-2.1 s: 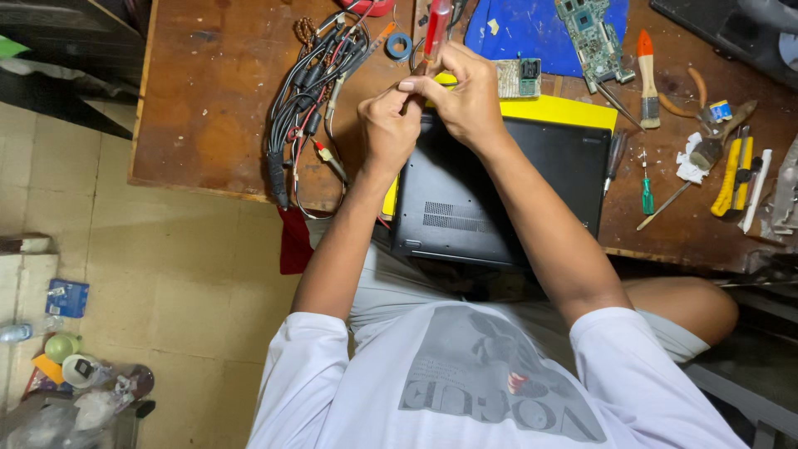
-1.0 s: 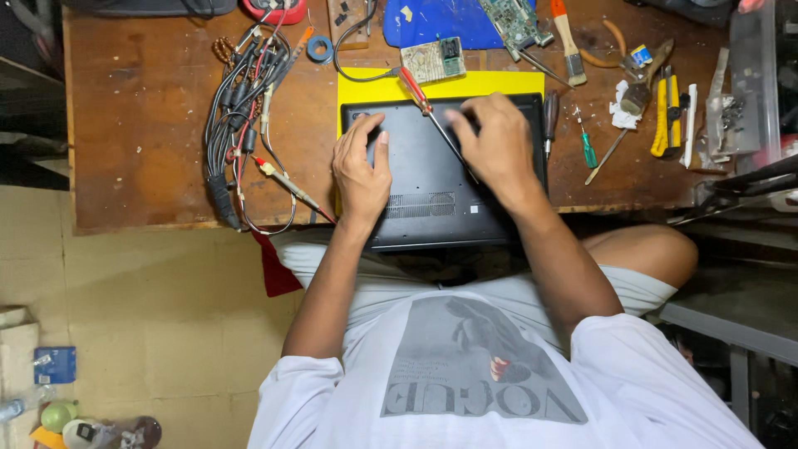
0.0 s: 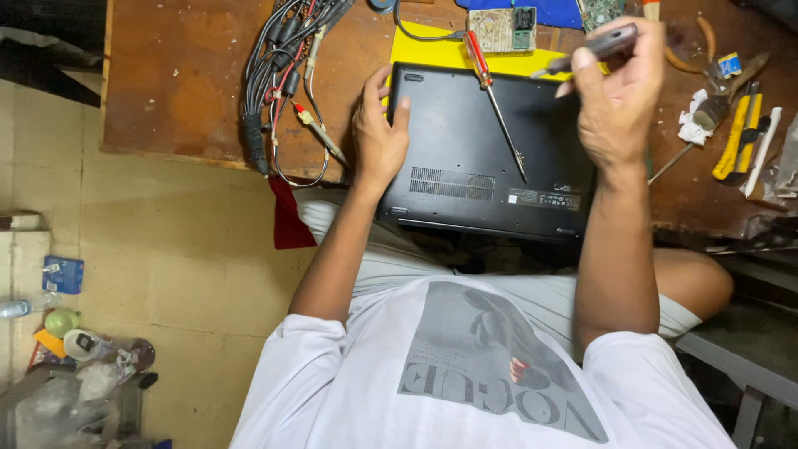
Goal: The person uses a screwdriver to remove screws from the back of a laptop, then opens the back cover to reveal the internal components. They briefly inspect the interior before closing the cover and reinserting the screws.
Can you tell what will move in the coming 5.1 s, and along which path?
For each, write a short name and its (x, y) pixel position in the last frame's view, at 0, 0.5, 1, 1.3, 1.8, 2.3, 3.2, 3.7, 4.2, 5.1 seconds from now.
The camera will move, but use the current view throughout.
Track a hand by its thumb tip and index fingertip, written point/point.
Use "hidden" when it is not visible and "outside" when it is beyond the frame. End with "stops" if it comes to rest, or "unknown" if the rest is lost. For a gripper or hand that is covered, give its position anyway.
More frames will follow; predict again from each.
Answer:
dark-handled short screwdriver: (592, 51) (408, 37) hidden hidden hidden (361, 13) (381, 19) (392, 23) (405, 37) (428, 36)
left hand: (402, 102)/(388, 69) (407, 91)/(393, 53) (412, 90)/(388, 58) (411, 90)/(392, 54) (412, 91)/(397, 59) (397, 73)/(387, 69) (407, 59)/(406, 52) (427, 62)/(407, 24) (420, 59)/(394, 45) (410, 79)/(397, 65)
right hand: (580, 47)/(603, 36) (406, 52)/(414, 31) (391, 45)/(422, 30) (419, 50)/(419, 44) (404, 52)/(410, 32) (358, 40)/(372, 16) (407, 26)/outside (407, 30)/outside (395, 34)/outside (427, 35)/outside

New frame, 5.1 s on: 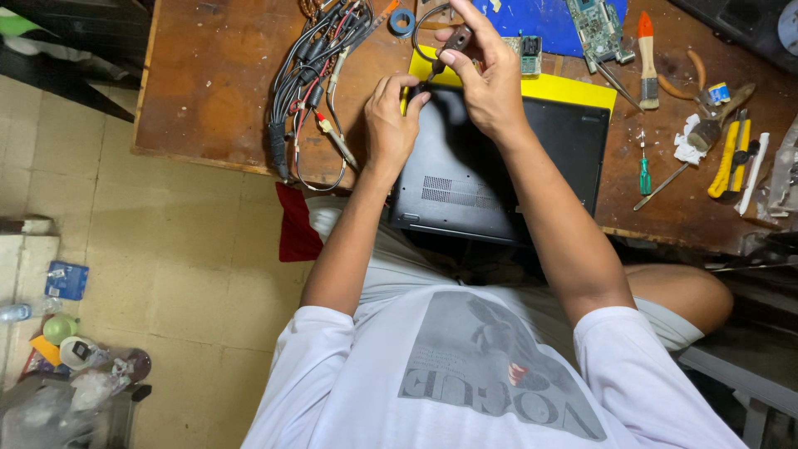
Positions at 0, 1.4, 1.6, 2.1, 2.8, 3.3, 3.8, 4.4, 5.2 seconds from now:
dark-handled short screwdriver: (449, 51) (410, 205) (405, 211) (393, 221) (382, 219) (391, 225) (391, 224) (398, 227) (389, 214)
left hand: (426, 95)/(415, 82) (393, 218)/(398, 204) (395, 223)/(398, 210) (412, 218)/(405, 201) (417, 218)/(400, 197) (411, 220)/(390, 198) (416, 221)/(398, 210) (407, 219)/(394, 206) (407, 216)/(386, 193)
right hand: (445, 53)/(452, 0) (414, 208)/(413, 174) (406, 214)/(402, 182) (396, 218)/(375, 205) (393, 230)/(378, 211) (384, 249)/(369, 210) (390, 233)/(374, 214) (386, 235)/(377, 208) (390, 229)/(371, 191)

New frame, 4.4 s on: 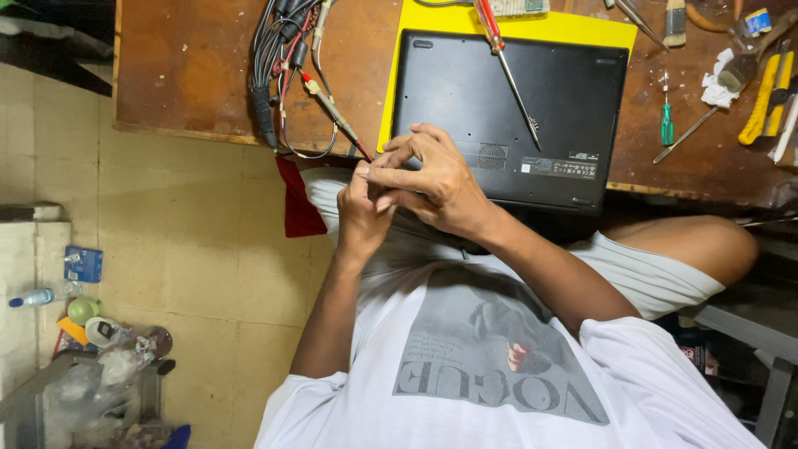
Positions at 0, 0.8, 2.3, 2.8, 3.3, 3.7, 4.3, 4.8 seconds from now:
dark-handled short screwdriver: (390, 193) (380, 180) (467, 170) (437, 189) (438, 189) (443, 181) (440, 188) (442, 192)
left hand: (402, 186)/(386, 172) (401, 182)/(379, 159) (375, 91)/(379, 69) (450, 193)/(449, 166) (461, 185)/(447, 182) (459, 211)/(440, 147) (454, 179)/(442, 139) (471, 204)/(455, 183)
right hand: (376, 203)/(364, 173) (379, 196)/(356, 155) (462, 176)/(469, 146) (436, 185)/(423, 168) (438, 211)/(436, 174) (438, 194)/(435, 156) (445, 190)/(424, 171) (447, 206)/(444, 172)

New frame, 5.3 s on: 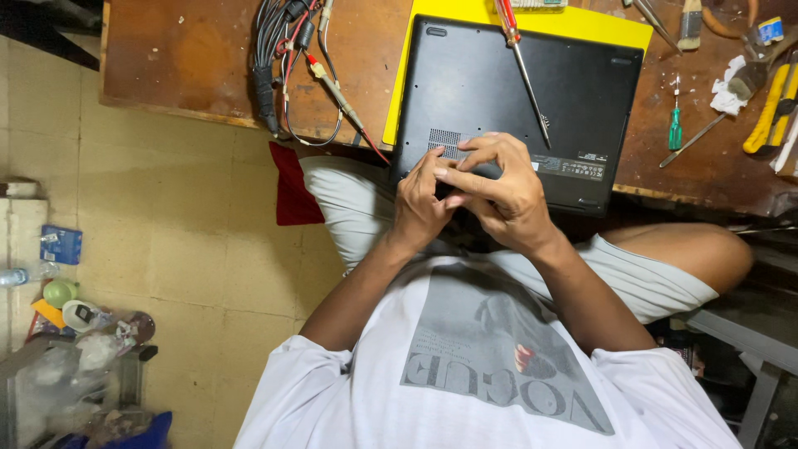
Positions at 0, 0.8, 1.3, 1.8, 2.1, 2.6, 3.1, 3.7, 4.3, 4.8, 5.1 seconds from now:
dark-handled short screwdriver: (446, 187) (447, 180) (456, 174) (516, 143) (582, 159) (584, 189) (565, 193) (561, 201) (563, 193) (582, 190) (577, 190)
left hand: (467, 204)/(452, 157) (460, 176)/(446, 175) (476, 185)/(446, 148) (448, 156)/(444, 157) (392, 68)/(395, 62) (479, 120)/(485, 102) (550, 207)/(555, 159) (554, 216)/(564, 167) (562, 201)/(546, 191) (557, 200)/(555, 191) (565, 200)/(554, 193)
right hand: (445, 199)/(441, 172) (455, 185)/(436, 153) (445, 190)/(445, 148) (519, 147)/(535, 97) (580, 159)/(602, 126) (573, 190)/(593, 162) (546, 198)/(563, 171) (565, 201)/(553, 182) (548, 225)/(564, 182) (584, 200)/(576, 164) (578, 202)/(572, 166)

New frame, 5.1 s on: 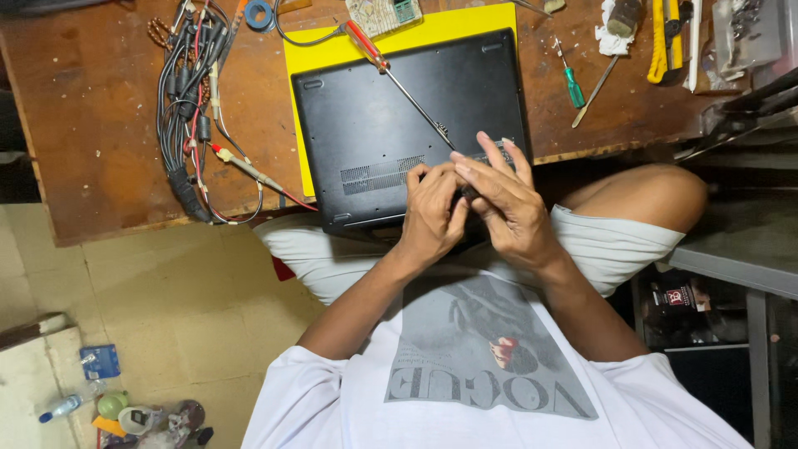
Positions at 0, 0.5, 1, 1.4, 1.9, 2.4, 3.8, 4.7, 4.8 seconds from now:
dark-handled short screwdriver: (466, 191) (466, 191) (462, 200) (465, 193) (485, 185) (480, 186) (474, 190) (557, 172) (552, 177)
left hand: (477, 195)/(466, 192) (487, 205)/(466, 183) (478, 209)/(457, 195) (477, 207)/(462, 184) (472, 199)/(458, 183) (471, 199)/(456, 182) (489, 219)/(464, 170) (479, 205)/(462, 180) (477, 203)/(459, 177)
right hand: (470, 202)/(455, 169) (466, 202)/(457, 175) (454, 217)/(457, 175) (459, 204)/(465, 169) (484, 191)/(491, 154) (476, 191)/(481, 156) (468, 200)/(470, 166) (568, 165)/(576, 137) (569, 160)/(563, 139)

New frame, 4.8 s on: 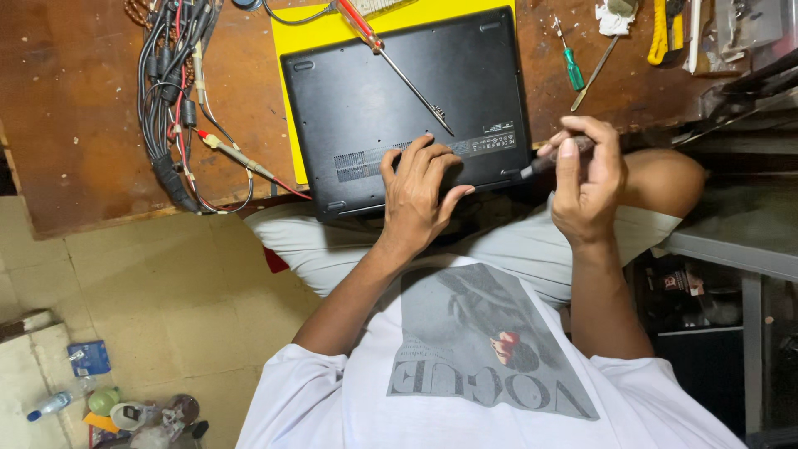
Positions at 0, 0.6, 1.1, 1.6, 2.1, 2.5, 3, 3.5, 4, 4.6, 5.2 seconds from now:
red-handled long screwdriver: (395, 67) (415, 107) (428, 77) (430, 61) stops
dark-handled short screwdriver: (552, 158) (461, 147) (476, 122) (557, 133) (567, 160) (565, 164) (561, 170) (550, 162) (553, 166) stops
left hand: (475, 187)/(456, 161) (464, 197)/(425, 157) (465, 195)/(427, 157) (502, 192)/(486, 161) (524, 186)/(516, 154) (511, 184)/(514, 137) (499, 174)/(519, 129) (499, 183)/(518, 130) (552, 192)/(544, 156) (552, 181)/(553, 150) (547, 173)/(538, 173)
right hand: (571, 140)/(564, 118) (450, 156)/(468, 156) (454, 132)/(460, 129) (560, 132)/(561, 112) (563, 163)/(571, 145) (561, 168)/(571, 145) (547, 171)/(567, 147) (543, 168)/(542, 140) (559, 170)/(552, 142) (563, 178)/(550, 140) (562, 171)/(550, 141)

